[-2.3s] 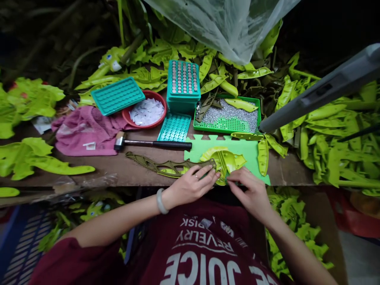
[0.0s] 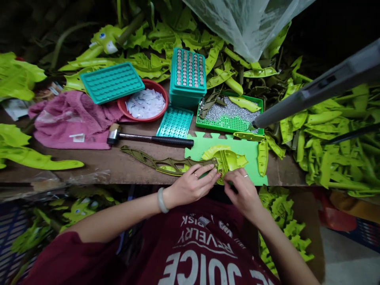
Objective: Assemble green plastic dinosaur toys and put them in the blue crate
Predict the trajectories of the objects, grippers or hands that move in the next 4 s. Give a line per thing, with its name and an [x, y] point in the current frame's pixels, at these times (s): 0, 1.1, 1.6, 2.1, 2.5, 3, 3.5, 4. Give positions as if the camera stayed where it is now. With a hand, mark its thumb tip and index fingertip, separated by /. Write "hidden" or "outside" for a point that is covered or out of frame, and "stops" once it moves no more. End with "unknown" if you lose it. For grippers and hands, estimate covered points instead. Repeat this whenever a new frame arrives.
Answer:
green dinosaur shell half with eye: hidden hidden hidden outside [186, 123] [235, 154] [224, 151] [223, 159]
long olive openwork blade: [160, 164] [159, 162] [177, 165] [177, 165] [177, 165] [163, 162] [159, 160] [142, 151]
left hand: [211, 185]/[220, 177] [219, 187]/[222, 173] unknown
right hand: [227, 182]/[222, 184] [200, 83]/[200, 88] unknown

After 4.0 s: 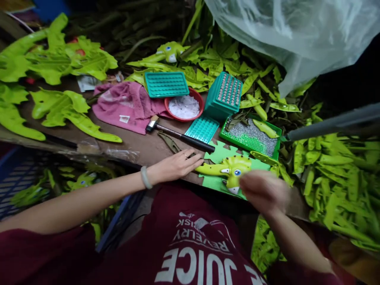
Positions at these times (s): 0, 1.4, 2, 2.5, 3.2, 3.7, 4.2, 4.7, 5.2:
long olive openwork blade: [172, 144] [195, 124] [196, 137] [192, 137] [198, 134] [195, 141] [180, 140] [183, 135] [197, 130]
gray electric screwdriver: [335, 124] [329, 135] [320, 128] [291, 127] [321, 131] [301, 137] [247, 140] [246, 138] [320, 133]
left hand: [190, 166]/[204, 166] [256, 151]/[258, 148] [224, 173]/[234, 165] [224, 172]/[234, 164] [223, 173]/[233, 164] [228, 174]/[230, 158] [227, 175]/[228, 161] [223, 168]/[228, 161] [228, 169]/[229, 160]
right hand: [288, 189]/[275, 205] [296, 139]/[297, 135] [331, 161]/[324, 144] [270, 168]/[271, 149] [295, 136]/[295, 133] [304, 164]/[303, 149] [258, 190]/[255, 163] [239, 177]/[238, 184] [297, 139]/[297, 134]

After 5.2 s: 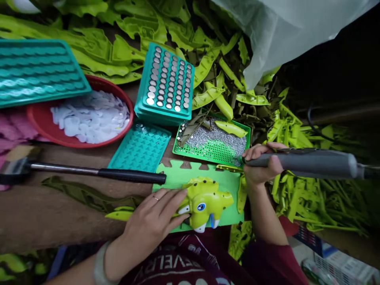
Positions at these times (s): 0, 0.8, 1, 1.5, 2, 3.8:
green dinosaur shell half with eye: [203, 202] [208, 189] [211, 187] [211, 188] [218, 187] [226, 191]
long olive openwork blade: [89, 196] [96, 199] [104, 199] [96, 206] [116, 198] [113, 207]
gray electric screwdriver: [306, 163] [299, 154] [313, 170] [318, 175] [322, 181] hidden
left hand: [187, 211]/[188, 194] [182, 196]/[194, 186] [186, 195]/[199, 184] [187, 197]/[199, 185] [195, 198]/[206, 186] [191, 201]/[198, 192]
right hand: [272, 155]/[271, 146] [273, 151]/[270, 144] [304, 170]/[295, 155] unknown

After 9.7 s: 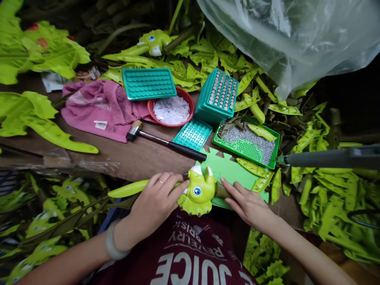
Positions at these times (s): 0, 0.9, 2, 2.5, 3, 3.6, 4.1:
green dinosaur shell half with eye: [197, 192] [200, 199] hidden hidden [236, 225] [202, 197] [202, 197]
long olive openwork blade: [68, 223] [69, 248] hidden hidden [160, 166] [134, 148] [134, 148]
long olive openwork blade: [224, 191] [221, 191] [258, 185] [270, 194] stops
short olive plastic cover: hidden hidden hidden hidden outside [237, 200] [235, 201]
right hand: [228, 196]/[221, 176] [223, 196]/[222, 176] [290, 177]/[283, 177] [274, 162]/[279, 156] outside [242, 210]/[244, 199] [239, 209]/[259, 200]

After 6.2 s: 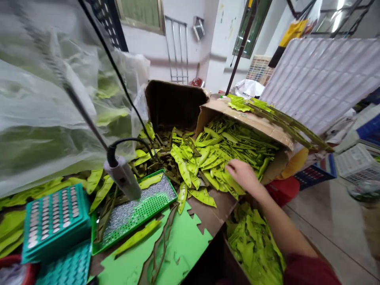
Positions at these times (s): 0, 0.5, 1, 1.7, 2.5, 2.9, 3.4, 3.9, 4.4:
long olive openwork blade: [160, 245] hidden hidden outside [169, 271] [175, 284] [176, 278] [178, 277] [171, 268]
small curved green plastic piece: hidden hidden hidden [171, 282] outside outside [180, 284] outside [175, 269]
right hand: [221, 174]/[222, 174] [218, 150]/[219, 150] unknown

